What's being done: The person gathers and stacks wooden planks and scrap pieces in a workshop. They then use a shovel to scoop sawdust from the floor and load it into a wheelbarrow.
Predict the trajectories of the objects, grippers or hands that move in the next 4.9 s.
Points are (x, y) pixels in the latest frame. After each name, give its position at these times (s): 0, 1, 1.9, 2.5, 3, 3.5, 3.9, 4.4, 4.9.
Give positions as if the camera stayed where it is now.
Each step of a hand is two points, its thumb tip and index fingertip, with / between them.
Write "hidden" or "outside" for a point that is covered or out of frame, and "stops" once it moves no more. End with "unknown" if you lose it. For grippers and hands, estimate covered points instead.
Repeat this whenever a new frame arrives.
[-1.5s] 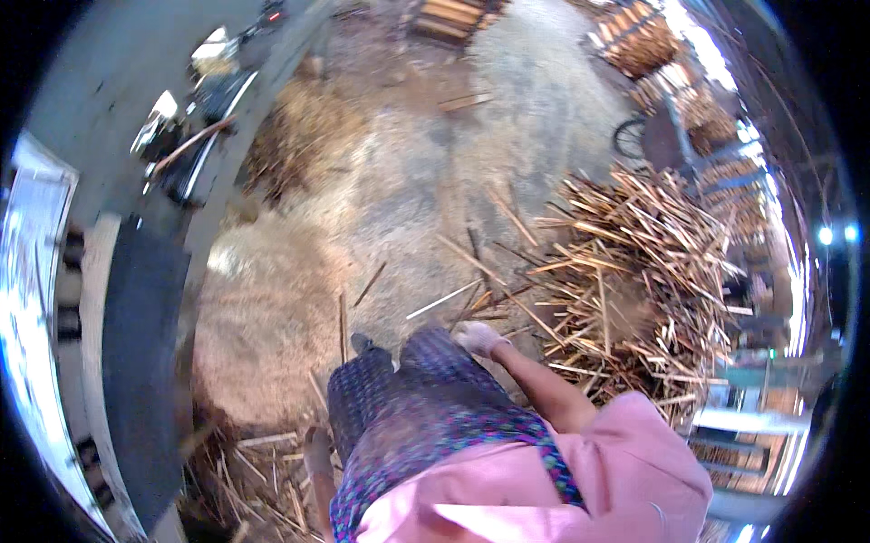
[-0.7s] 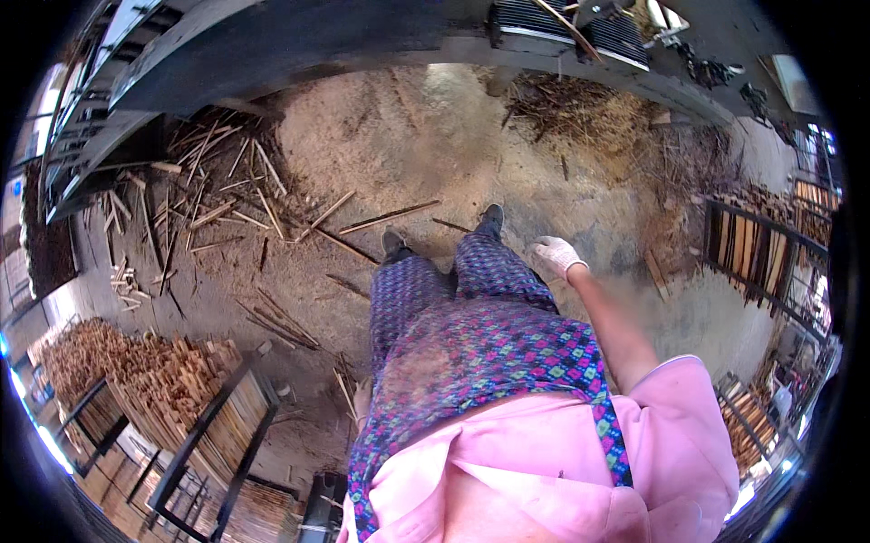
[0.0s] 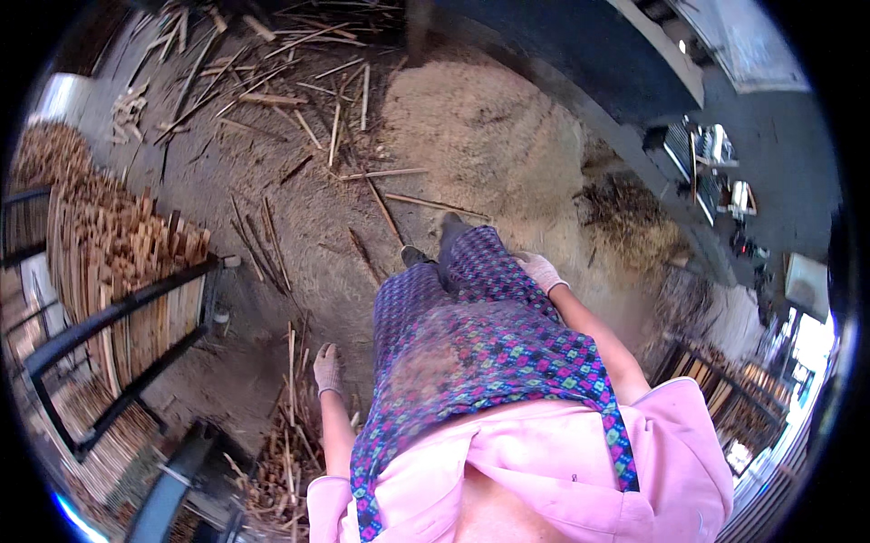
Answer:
short thin wood strip: (401, 177) (401, 177) (401, 177) (401, 177) (401, 177) (402, 178) (362, 164) (346, 165) (300, 114)
long brown wood strip: (435, 205) (435, 205) (435, 205) (435, 205) (435, 205) (435, 205) (435, 205) (407, 167) hidden
left hand: (333, 345)/(331, 341) (286, 302)/(290, 303) (178, 232)/(183, 233) (192, 277)/(196, 273) (194, 214)/(197, 207) (218, 198)/(213, 187) (223, 198)/(220, 188) (223, 201)/(219, 191) (219, 204)/(219, 193)
right hand: (511, 259)/(509, 257) (441, 163)/(453, 168) (305, 202)/(316, 201) (312, 190)/(324, 190) (338, 220)/(350, 218) (402, 182)/(411, 176) (370, 151)/(383, 152) (350, 142)/(363, 145) (319, 123)/(335, 117)

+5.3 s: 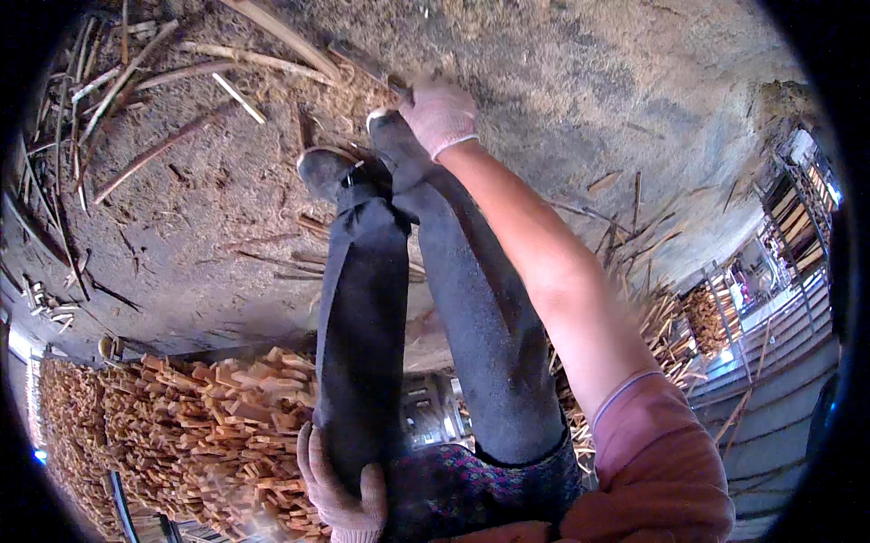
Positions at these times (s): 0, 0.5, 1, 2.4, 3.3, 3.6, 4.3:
long dark bark-covered stick: (449, 133) (451, 116) (443, 125) (567, 189) stops
left hand: (373, 462)/(314, 425) (383, 464)/(325, 427) (369, 457)/(315, 424) (431, 505)/(375, 472) (793, 288)/(793, 208) (790, 278)/(787, 235) (773, 281)/(770, 255)
right hand: (404, 105)/(429, 90) (419, 104)/(431, 90) (395, 86)/(402, 85) (574, 396)/(563, 381) (573, 418)/(551, 410) (595, 404)/(584, 391) (603, 374)/(596, 361)

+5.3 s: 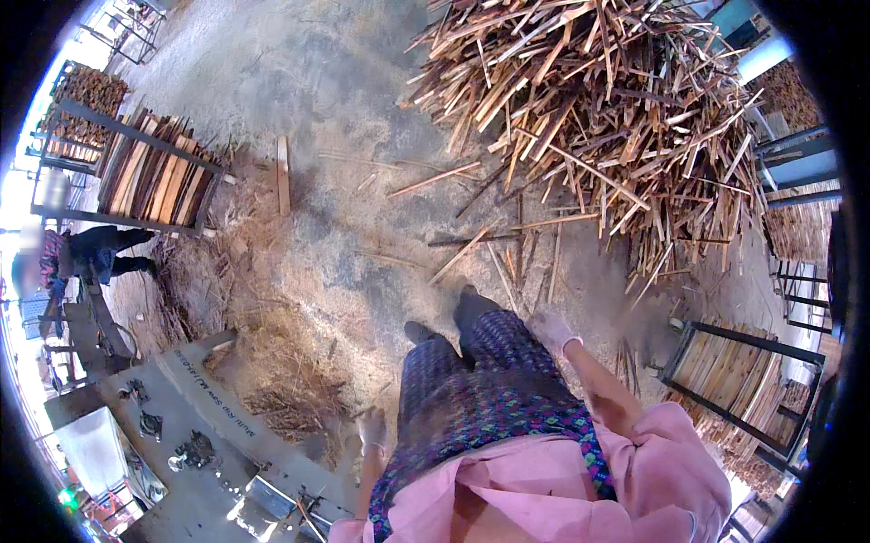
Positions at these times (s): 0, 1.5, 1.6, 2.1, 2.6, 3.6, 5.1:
flat wooden plank: (283, 174) (283, 174) (283, 174) (283, 174) (283, 174) (283, 174) (279, 117)
left hand: (384, 416)/(383, 414) (413, 313)/(407, 315) (417, 332)/(411, 333) (373, 290)/(372, 293) (361, 271)/(361, 280) (257, 170)/(257, 182) (241, 91)/(249, 92)
right hand: (527, 324)/(527, 323) (576, 281)/(577, 286) (572, 262)/(574, 268) (517, 171)/(518, 175) (467, 141)/(472, 145) (341, 81)/(353, 81) (284, 69)/(291, 77)

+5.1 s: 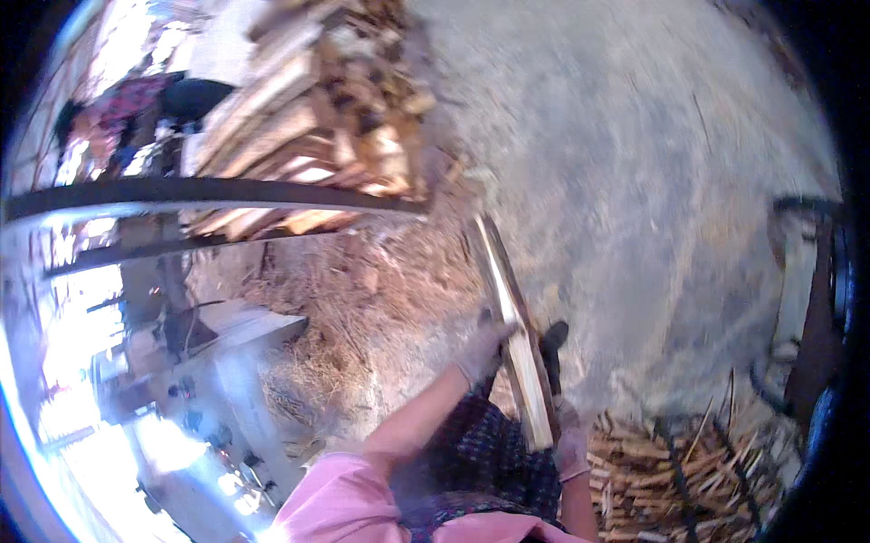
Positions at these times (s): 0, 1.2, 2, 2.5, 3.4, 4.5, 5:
flat wooden plank: (517, 330) (399, 119) (277, 135) hidden hidden hidden hidden
left hand: (511, 317)/(520, 319) (400, 341)/(403, 344) (446, 220)/(442, 224) (576, 172)/(567, 164) unknown
right hand: (562, 414)/(559, 403) (425, 187)/(452, 156) (619, 380)/(621, 382) (628, 461)/(634, 461) unknown

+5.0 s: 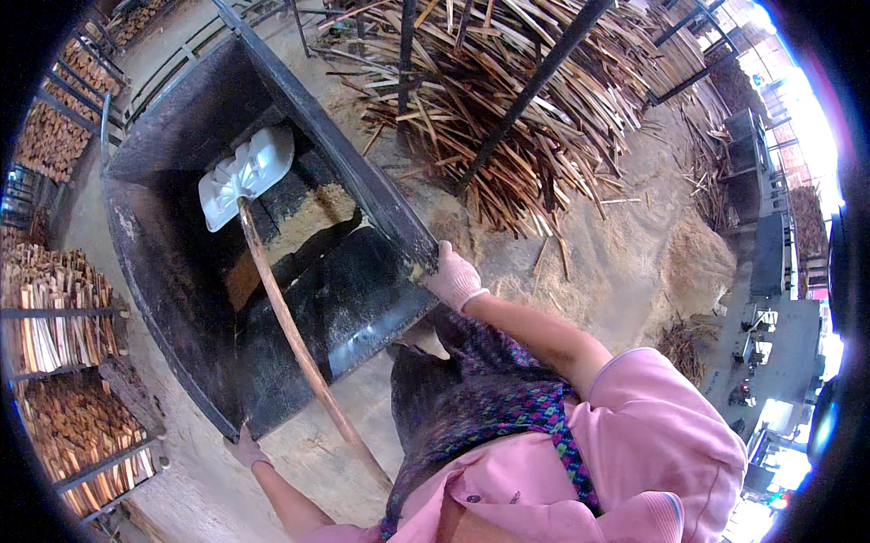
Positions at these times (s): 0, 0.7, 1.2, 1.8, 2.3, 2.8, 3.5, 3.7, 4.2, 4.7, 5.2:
dark two-wheeled wheelbarrow: (265, 244) (265, 244) (265, 244) (265, 244) (565, 374) (573, 374) (605, 379) (618, 387) stops
white shovel with wooden handle: (250, 228) (250, 228) (250, 228) (250, 228) (250, 228) (741, 377) (744, 356) (760, 355) (733, 323) (756, 314) (727, 276)
left hand: (241, 425)/(224, 430) (395, 504)/(379, 513) (514, 505)/(498, 521) (611, 468)/(603, 484) (651, 458)/(641, 473) (736, 370)/(725, 382) (741, 343)/(734, 359) (761, 318)/(758, 326) (736, 293)/(734, 304) (705, 217)/(702, 222) (714, 169)/(713, 176)
right hand: (426, 277)/(444, 252) (546, 320)/(553, 292) (613, 309)/(615, 281) (653, 263)/(649, 240) (672, 247)/(667, 226) (672, 248)/(661, 225) (700, 264)/(694, 247) (715, 273)/(700, 266) (699, 331)/(693, 326) (736, 316)/(743, 320) (708, 278)/(708, 274)

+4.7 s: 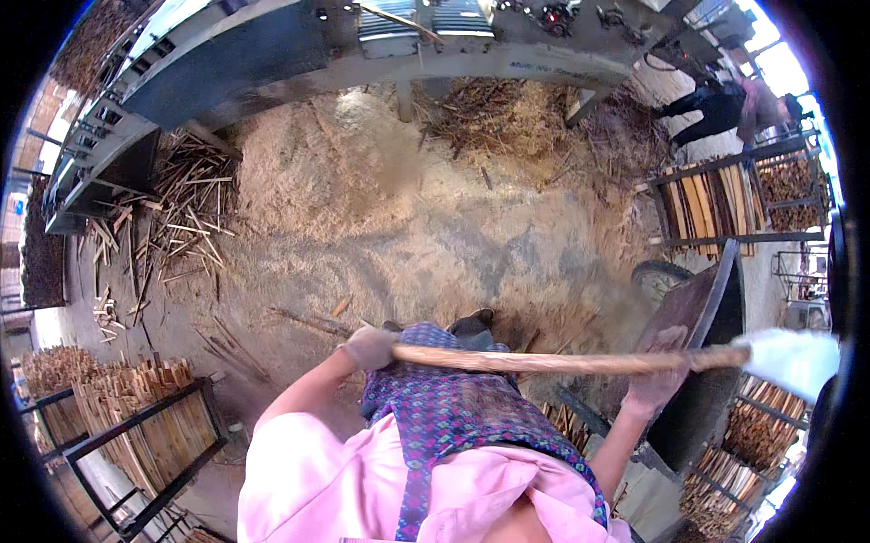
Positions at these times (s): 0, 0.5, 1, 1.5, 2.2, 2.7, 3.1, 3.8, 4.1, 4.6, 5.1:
white shovel with wooden handle: (700, 358) (445, 246) (394, 261) (382, 305) (356, 206) (363, 229) (372, 265) (610, 230) (742, 283) (695, 351) (577, 243)
left hand: (392, 358)/(394, 345) (335, 436)/(322, 411) (424, 472)/(413, 468) (408, 476)/(397, 472) (368, 352)/(360, 349) (371, 395)/(364, 390) (361, 436)/(354, 434) (392, 391)/(382, 375) (520, 316)/(530, 292) (555, 314)/(562, 296) (394, 398)/(393, 389)
right hand: (674, 349)/(681, 337) (445, 249)/(445, 260) (406, 278)/(411, 285) (385, 339)/(390, 345) (348, 227)/(351, 229) (354, 256)/(356, 262) (358, 294)/(359, 301) (570, 245)/(564, 254) (723, 263)/(713, 257) (700, 338)/(693, 346) (539, 268)/(535, 274)

